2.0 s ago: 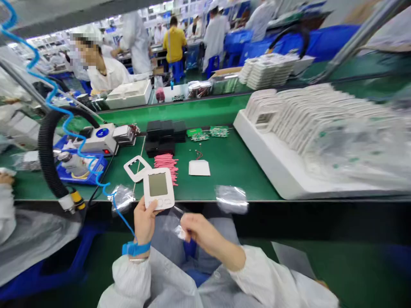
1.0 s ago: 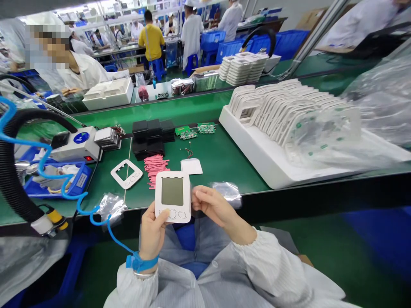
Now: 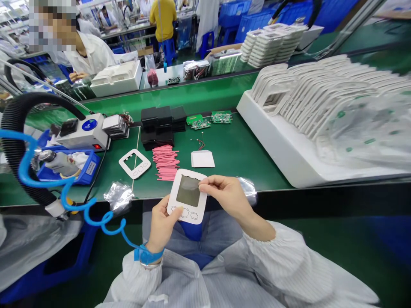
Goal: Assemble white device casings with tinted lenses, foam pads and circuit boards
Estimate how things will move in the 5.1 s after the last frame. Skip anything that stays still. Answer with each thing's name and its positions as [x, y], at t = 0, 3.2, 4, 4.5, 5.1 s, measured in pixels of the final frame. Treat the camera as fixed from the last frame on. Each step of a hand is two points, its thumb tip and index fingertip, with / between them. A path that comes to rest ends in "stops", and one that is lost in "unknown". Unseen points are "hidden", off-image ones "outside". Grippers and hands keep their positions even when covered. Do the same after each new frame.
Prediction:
white device casing with gray screen: [188, 196] [179, 78] [125, 99] stops
dark tinted lens: hidden hidden [162, 137] [155, 150] [185, 205]
left hand: [183, 207]/[182, 193] [158, 175]/[154, 165] [154, 173]/[150, 167] [146, 180]/[158, 168] [191, 218]/[183, 188]
right hand: [198, 186]/[200, 187] [193, 81]/[194, 81] [169, 142]/[166, 141] [166, 158]/[160, 156] [173, 200]/[173, 190]

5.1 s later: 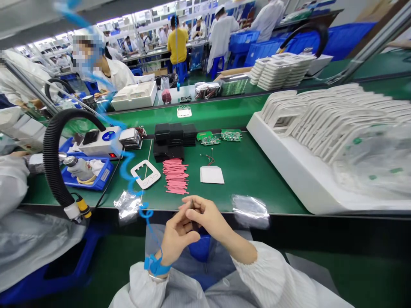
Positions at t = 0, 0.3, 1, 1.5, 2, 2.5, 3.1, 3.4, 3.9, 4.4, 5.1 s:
dark tinted lens: [194, 219] [194, 219] [192, 217] [192, 217] [193, 218] [172, 210] [193, 214] [196, 219] [195, 219] [194, 218] [205, 212]
clear protective film: hidden hidden hidden hidden hidden [183, 224] hidden hidden hidden hidden [195, 212]
left hand: [200, 234]/[192, 202] [198, 237]/[192, 202] [188, 234]/[190, 203] [193, 235]/[188, 203] [194, 238]/[190, 205] [177, 220]/[168, 195] [198, 235]/[178, 195] [183, 209]/[185, 207] [183, 209]/[186, 211] [183, 213]/[187, 201] [132, 194]/[126, 189]
right hand: [182, 212]/[182, 203] [185, 216]/[184, 202] [197, 201]/[194, 196] [200, 203]/[200, 207] [197, 203]/[201, 208] [198, 219]/[206, 227] [193, 227]/[185, 202] [207, 224]/[187, 209] [200, 235]/[187, 211] [195, 231]/[187, 207] [210, 215]/[197, 199]

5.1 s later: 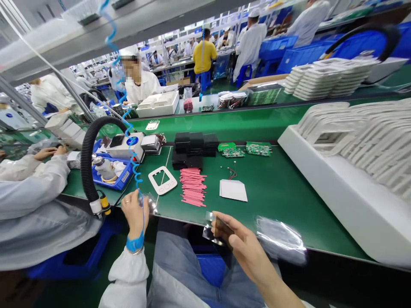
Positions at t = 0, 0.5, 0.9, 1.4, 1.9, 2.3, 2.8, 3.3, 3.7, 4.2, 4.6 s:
white casing frame with window: [162, 180] [159, 187] [185, 221] [191, 209] [195, 212] [197, 213] [188, 213] [191, 214] [192, 212] [184, 208] [174, 200]
dark tinted lens: [223, 229] [231, 252] [229, 260] [205, 210] [199, 215] [201, 216] [190, 216] [189, 211] [191, 213] [183, 206] [171, 200]
white square pad: [233, 190] [233, 190] [233, 190] [233, 190] [233, 190] [233, 190] [233, 188] [207, 221] [209, 223] [200, 215] [188, 207]
clear protective film: hidden hidden hidden hidden hidden hidden hidden hidden hidden [218, 224] [271, 224]
left hand: [149, 197]/[143, 191] [147, 188]/[160, 194] [169, 241]/[188, 202] [179, 212]/[203, 199] [183, 213]/[209, 202] [182, 210]/[208, 202] [168, 206]/[202, 206] [196, 222]/[204, 206] [201, 227]/[205, 209] [189, 215]/[197, 201] [175, 208]/[184, 190]
right hand: [230, 234]/[215, 214] [241, 255]/[217, 223] [239, 249]/[206, 234] [197, 215]/[211, 196] [190, 213]/[205, 202] [189, 214]/[204, 206] [235, 199]/[235, 182] [208, 239]/[208, 208] [194, 243]/[198, 201] [230, 218]/[228, 225] [255, 217]/[254, 209]

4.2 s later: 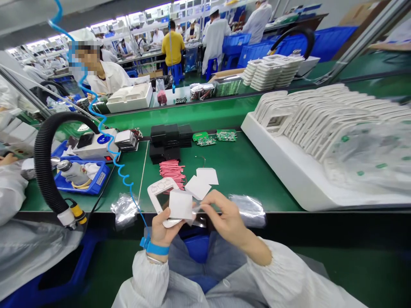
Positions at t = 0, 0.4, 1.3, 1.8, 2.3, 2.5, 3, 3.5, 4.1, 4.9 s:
white casing frame with window: [166, 201] [155, 196] [163, 230] [81, 254] [45, 285] [65, 256] [116, 252] [153, 222] [163, 220] [162, 216]
dark tinted lens: [164, 200] [152, 196] [163, 234] [81, 256] [46, 286] [66, 257] [116, 254] [154, 224] [155, 235] hidden
white square pad: [180, 205] [169, 200] [151, 281] [129, 257] [76, 240] [86, 250] [148, 237] [194, 211] [159, 218] [159, 217]
clear protective film: [196, 210] [240, 200] hidden hidden hidden hidden hidden hidden hidden hidden
left hand: [170, 207]/[178, 193] [155, 203]/[163, 185] [153, 247]/[168, 235] [64, 271]/[90, 240] outside/[52, 265] [44, 279]/[71, 243] [92, 268]/[131, 238] [126, 229]/[170, 214] [138, 219]/[170, 208] [141, 214]/[173, 206]
right hand: [206, 202]/[205, 209] [227, 197]/[226, 190] [172, 292]/[133, 268] [146, 257]/[128, 238] [94, 222]/[76, 237] [104, 231]/[87, 247] [166, 232]/[147, 232] [215, 208]/[183, 208] [168, 236]/[163, 213] [169, 222]/[169, 209]

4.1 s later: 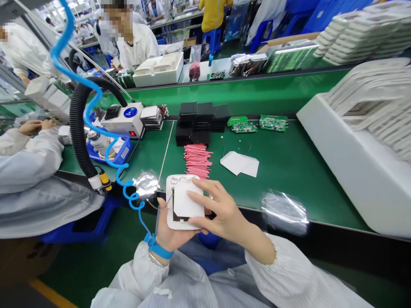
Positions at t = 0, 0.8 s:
right hand: [191, 219]/[189, 195] [192, 205]/[194, 193]

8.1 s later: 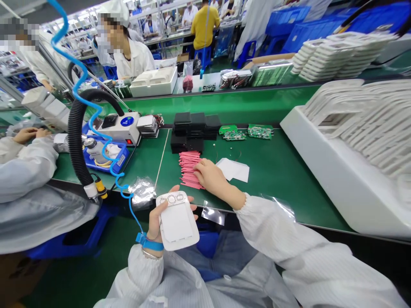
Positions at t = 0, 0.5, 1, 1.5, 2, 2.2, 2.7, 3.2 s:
white casing frame with window: [177, 220] [179, 220] [182, 229] [178, 233] [178, 229] [184, 230] [188, 231] [189, 228]
white square pad: [177, 224] [179, 224] [183, 233] [177, 237] [177, 232] [183, 233] [188, 235] [188, 231]
thin pink foam strip: [192, 174] [179, 206] [183, 214] [174, 215] [175, 211] [180, 212] [186, 213] [185, 211]
green circuit board: [234, 135] [234, 135] [234, 135] [234, 135] [234, 138] [241, 143] [240, 146] [235, 154]
left hand: [170, 200]/[176, 187] [159, 192]/[177, 185] [181, 216]/[184, 196] [170, 210]/[181, 198] [167, 202]/[180, 192] [173, 201]/[186, 191] [177, 202]/[191, 193] [174, 197]/[192, 191]
right hand: [196, 172]/[194, 175] [189, 199]/[191, 207] [194, 206]/[191, 201] [210, 180]/[209, 179] [233, 138]/[236, 138] [244, 144]/[246, 140] [238, 149]/[244, 147] [236, 158]/[236, 152]

